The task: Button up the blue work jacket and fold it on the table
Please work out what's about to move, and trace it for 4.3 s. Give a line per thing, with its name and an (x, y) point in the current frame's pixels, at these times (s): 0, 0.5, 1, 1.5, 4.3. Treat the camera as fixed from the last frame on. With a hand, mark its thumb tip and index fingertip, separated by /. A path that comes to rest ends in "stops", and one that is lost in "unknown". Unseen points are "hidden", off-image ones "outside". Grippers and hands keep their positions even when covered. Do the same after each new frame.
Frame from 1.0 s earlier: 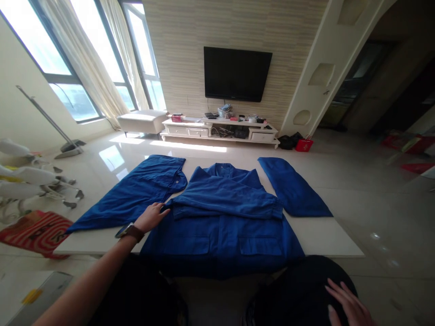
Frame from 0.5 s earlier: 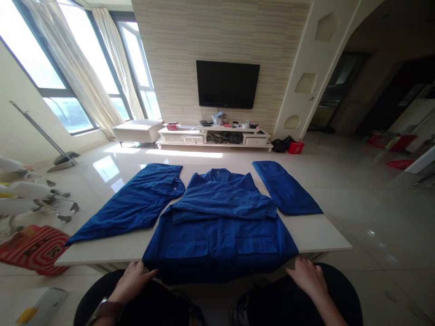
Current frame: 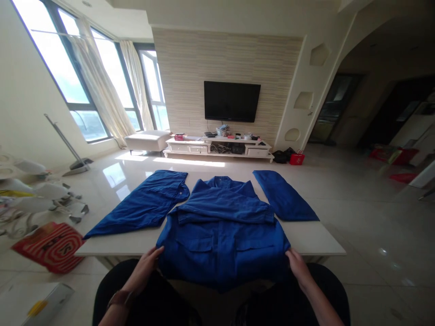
plain blue work jacket: (223, 228) (223, 245) (225, 206) (228, 210) (286, 197)
left hand: (165, 245)/(167, 245) (151, 286)/(154, 275) (164, 177)/(172, 175) (180, 214)/(175, 216) (149, 226)/(150, 217)
right hand: (285, 245)/(284, 247) (306, 276)/(303, 265) (289, 182)/(284, 180) (272, 216)/(278, 217) unknown

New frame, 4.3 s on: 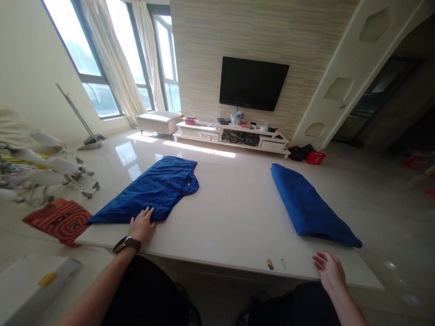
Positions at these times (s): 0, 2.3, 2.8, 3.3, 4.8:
blue work jacket with reflective stripe: (153, 190) hidden (229, 160) (227, 109) (221, 206)

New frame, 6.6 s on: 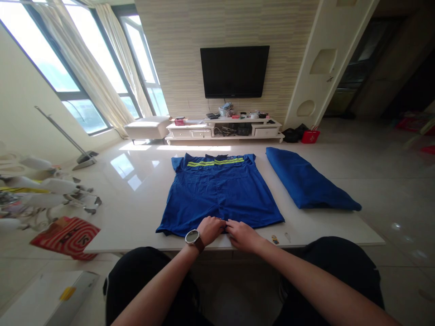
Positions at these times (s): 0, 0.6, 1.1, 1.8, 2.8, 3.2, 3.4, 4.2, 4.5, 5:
left hand: (222, 229)/(224, 229) (227, 236)/(226, 234) (229, 243)/(223, 239) (226, 243)/(225, 241) (225, 239)/(226, 235) (227, 232)/(229, 236) (227, 233)/(229, 236) (226, 238)/(227, 241) (225, 238)/(225, 240) (225, 241)/(225, 234)
right hand: (231, 238)/(224, 230) (231, 234)/(230, 235) (229, 238)/(230, 239) (229, 241)/(227, 240) (230, 233)/(227, 233) (231, 231)/(231, 231) (231, 231)/(231, 231) (230, 237)/(230, 238) (229, 238)/(228, 236) (229, 239)/(225, 237)

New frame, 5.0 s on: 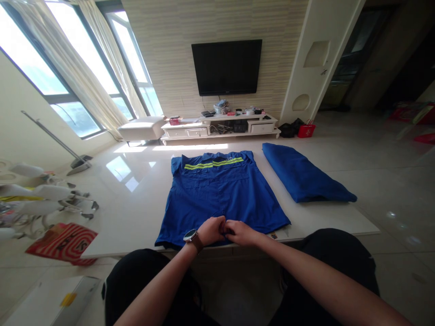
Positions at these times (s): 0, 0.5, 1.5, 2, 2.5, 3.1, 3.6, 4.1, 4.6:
blue work jacket with reflective stripe: (219, 197) (219, 197) (219, 197) (220, 199) (219, 199) (220, 201) (221, 205) stops
left hand: (224, 238)/(223, 231) (224, 237)/(223, 232) (224, 239)/(225, 240) (220, 248)/(222, 251) (227, 235)/(223, 233) (219, 227)/(220, 223) (224, 230)/(225, 231) (224, 232)/(224, 233) (225, 233)/(223, 234)
right hand: (227, 236)/(224, 235) (229, 235)/(226, 233) (229, 235)/(226, 232) (233, 237)/(228, 237) (238, 226)/(234, 226) (235, 238)/(227, 239) (230, 230)/(232, 235) (226, 232)/(228, 224) (232, 231)/(229, 231)

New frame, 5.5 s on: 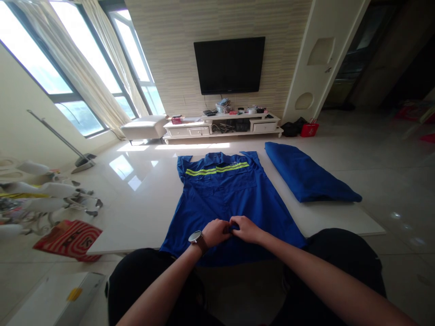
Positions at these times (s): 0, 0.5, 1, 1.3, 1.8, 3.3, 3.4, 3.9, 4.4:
left hand: (229, 235)/(228, 235) (228, 235)/(228, 235) (230, 237)/(227, 234) (221, 258)/(226, 229) (227, 243)/(228, 230) (229, 236)/(229, 234) stops
right hand: (234, 232)/(230, 229) (233, 229)/(232, 230) (237, 221)/(238, 217) (237, 234)/(237, 236) (237, 260)/(239, 260) (233, 237)/(225, 224) (234, 235)/(225, 223) (234, 233)/(229, 234) (230, 236)/(230, 233)

